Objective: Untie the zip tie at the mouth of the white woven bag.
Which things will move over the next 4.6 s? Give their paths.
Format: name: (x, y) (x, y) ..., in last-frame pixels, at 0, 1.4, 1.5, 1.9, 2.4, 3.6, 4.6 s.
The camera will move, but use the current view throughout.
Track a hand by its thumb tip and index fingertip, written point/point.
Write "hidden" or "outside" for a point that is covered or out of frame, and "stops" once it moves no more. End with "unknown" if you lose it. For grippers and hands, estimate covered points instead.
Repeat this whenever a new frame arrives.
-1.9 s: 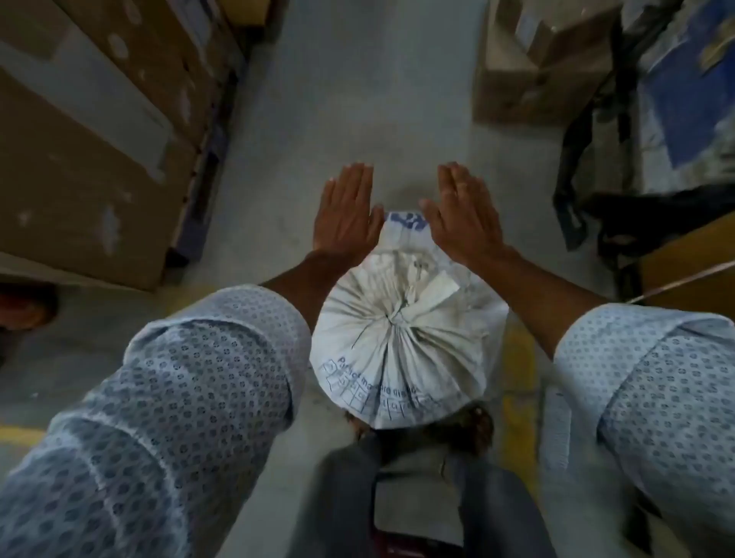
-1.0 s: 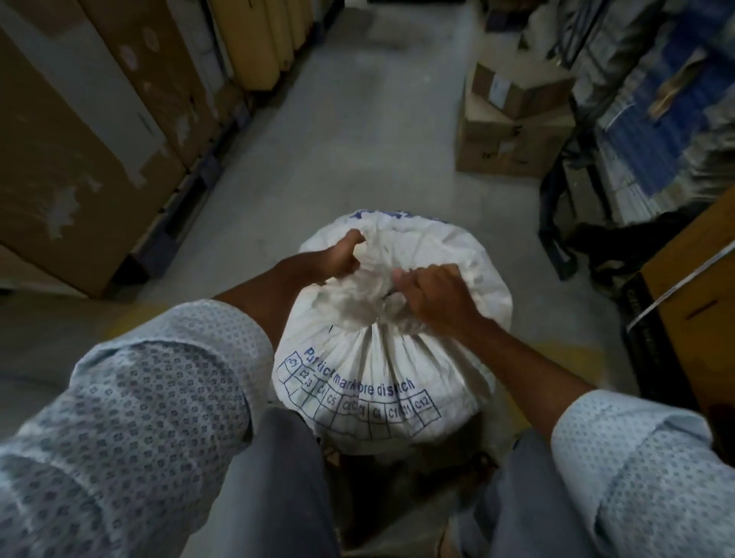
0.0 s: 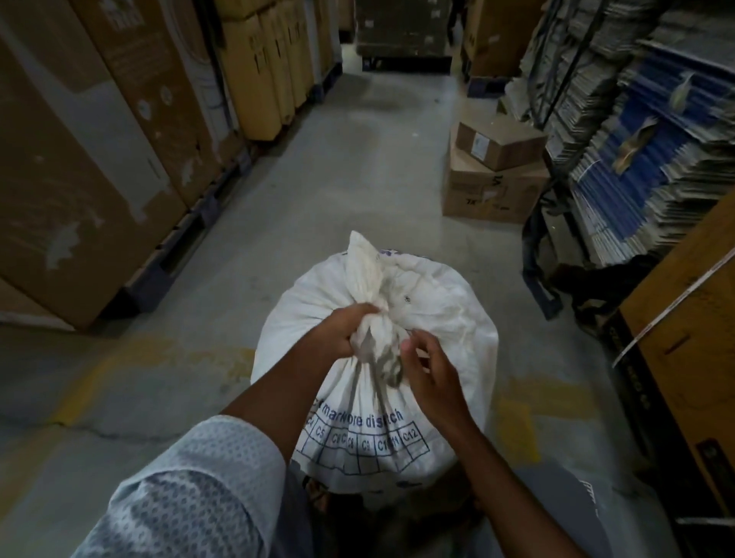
black zip tie: hidden (364, 329) (367, 328) (372, 325) (379, 326) (396, 328) (596, 403)
left hand: (385, 314)/(388, 323) (384, 306)/(358, 308) (378, 302)/(361, 309) (360, 325)/(365, 318) (365, 321)/(372, 318) (368, 327)/(369, 336) (581, 387)/(576, 384)
right hand: (400, 345)/(410, 330) (365, 322)/(365, 317) (368, 314)/(367, 313) (368, 323)/(375, 321) (375, 327)/(379, 322) (419, 340)/(417, 345) (635, 480)/(642, 488)

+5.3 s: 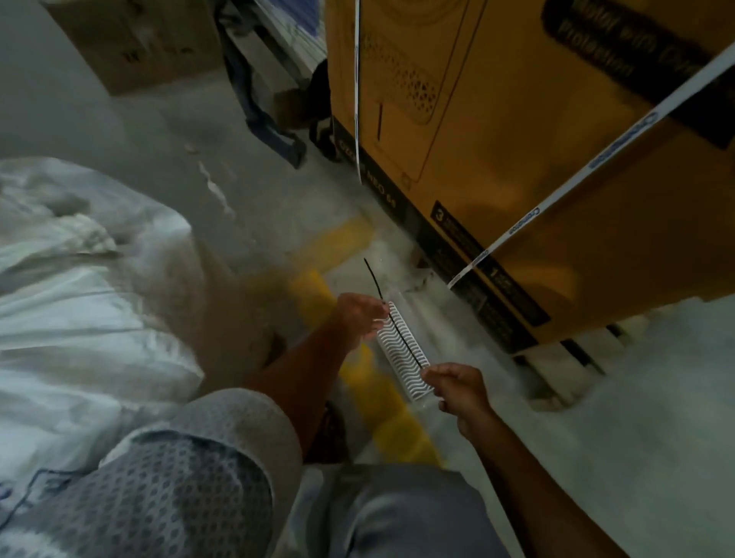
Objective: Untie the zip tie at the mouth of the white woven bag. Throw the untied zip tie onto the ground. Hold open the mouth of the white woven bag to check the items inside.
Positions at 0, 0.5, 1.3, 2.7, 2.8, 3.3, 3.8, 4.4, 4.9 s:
white woven bag: (109, 322) (109, 322) (109, 322) (79, 353) (82, 356) (71, 368) (95, 357) (99, 356) (109, 358)
black zip tie: (396, 326) (402, 349) (385, 333) hidden hidden hidden hidden hidden hidden
left hand: (381, 312)/(386, 315) (395, 338)/(394, 337) (328, 228)/(320, 253) outside outside unknown
right hand: (419, 376)/(424, 376) (415, 390)/(424, 398) (388, 285)/(398, 310) outside outside outside outside outside outside

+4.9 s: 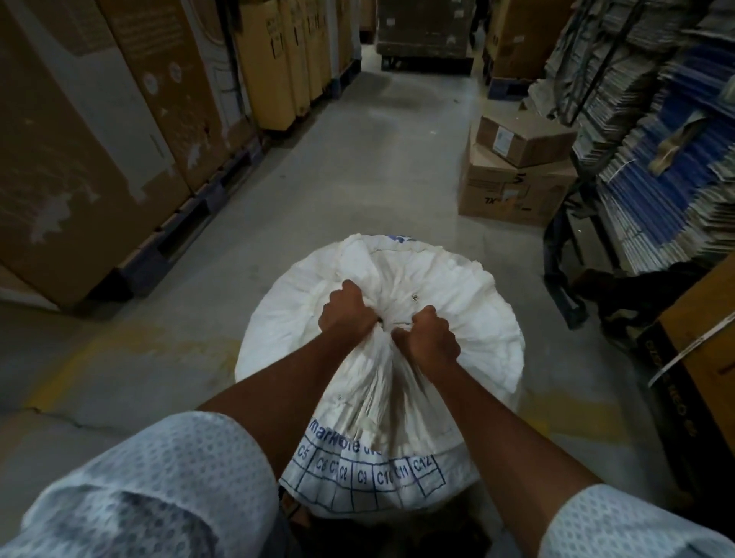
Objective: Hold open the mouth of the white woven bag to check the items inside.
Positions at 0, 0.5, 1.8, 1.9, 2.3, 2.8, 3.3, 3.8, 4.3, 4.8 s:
white woven bag: (379, 370) (396, 371) (389, 383) (391, 379) (392, 375) (381, 382) (382, 377) (389, 374) (377, 385) (383, 374)
left hand: (375, 311)/(351, 294) (274, 285)/(277, 290) (317, 265)/(298, 271) (315, 245)/(300, 250) (337, 281)/(331, 275) (292, 268)/(293, 272) (371, 283)/(373, 229) (386, 219)/(386, 225) (404, 240)/(383, 248) (457, 278)/(445, 311)
right hand: (394, 329)/(421, 318) (517, 329)/(508, 336) (370, 257)/(374, 255) (372, 249)/(374, 245) (354, 277)/(354, 268) (365, 248)/(369, 251) (387, 272)/(393, 251) (429, 276)/(459, 261) (464, 269)/(466, 279) (460, 261)/(453, 254)

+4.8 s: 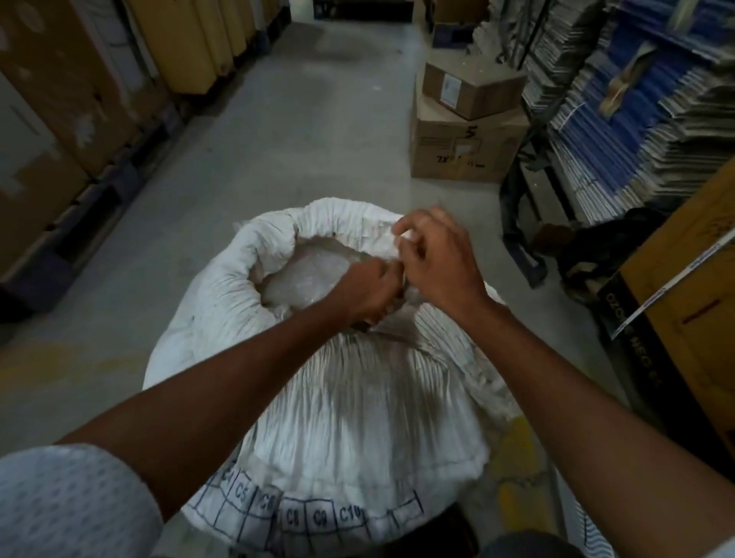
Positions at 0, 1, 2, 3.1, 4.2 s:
white woven bag: (333, 380) (328, 403) (323, 395) (320, 390) (330, 387)
left hand: (405, 259)/(395, 300) (350, 413)/(369, 392) (245, 373)/(277, 359) (169, 375)/(209, 344) (269, 316)/(246, 257)
right hand: (406, 238)/(397, 229) (481, 313)/(493, 309) (342, 405)/(315, 378) (269, 434)/(277, 369) (352, 300)/(346, 271)

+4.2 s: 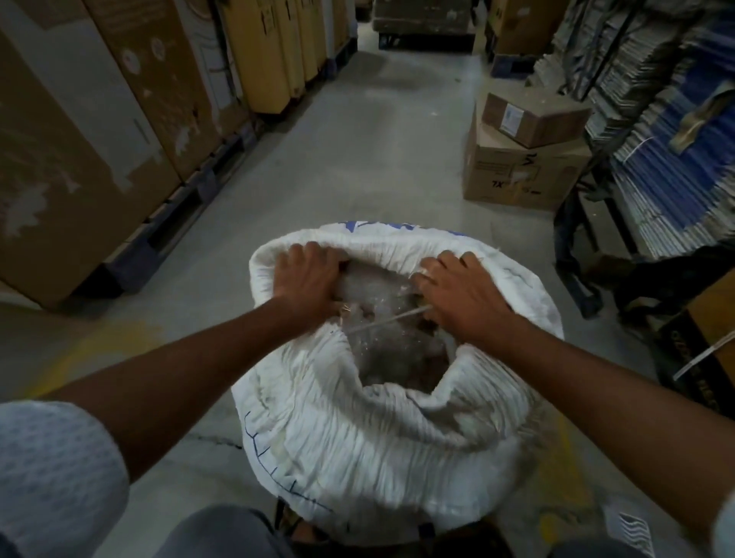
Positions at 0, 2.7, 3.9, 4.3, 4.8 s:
left hand: (347, 309)/(332, 256) (309, 266)/(298, 267) (333, 265)/(322, 253) (379, 343)/(358, 287) (365, 339)/(356, 297)
right hand: (423, 303)/(419, 277) (464, 261)/(475, 255) (430, 246)/(455, 248) (411, 332)/(426, 286) (452, 353)/(456, 331)

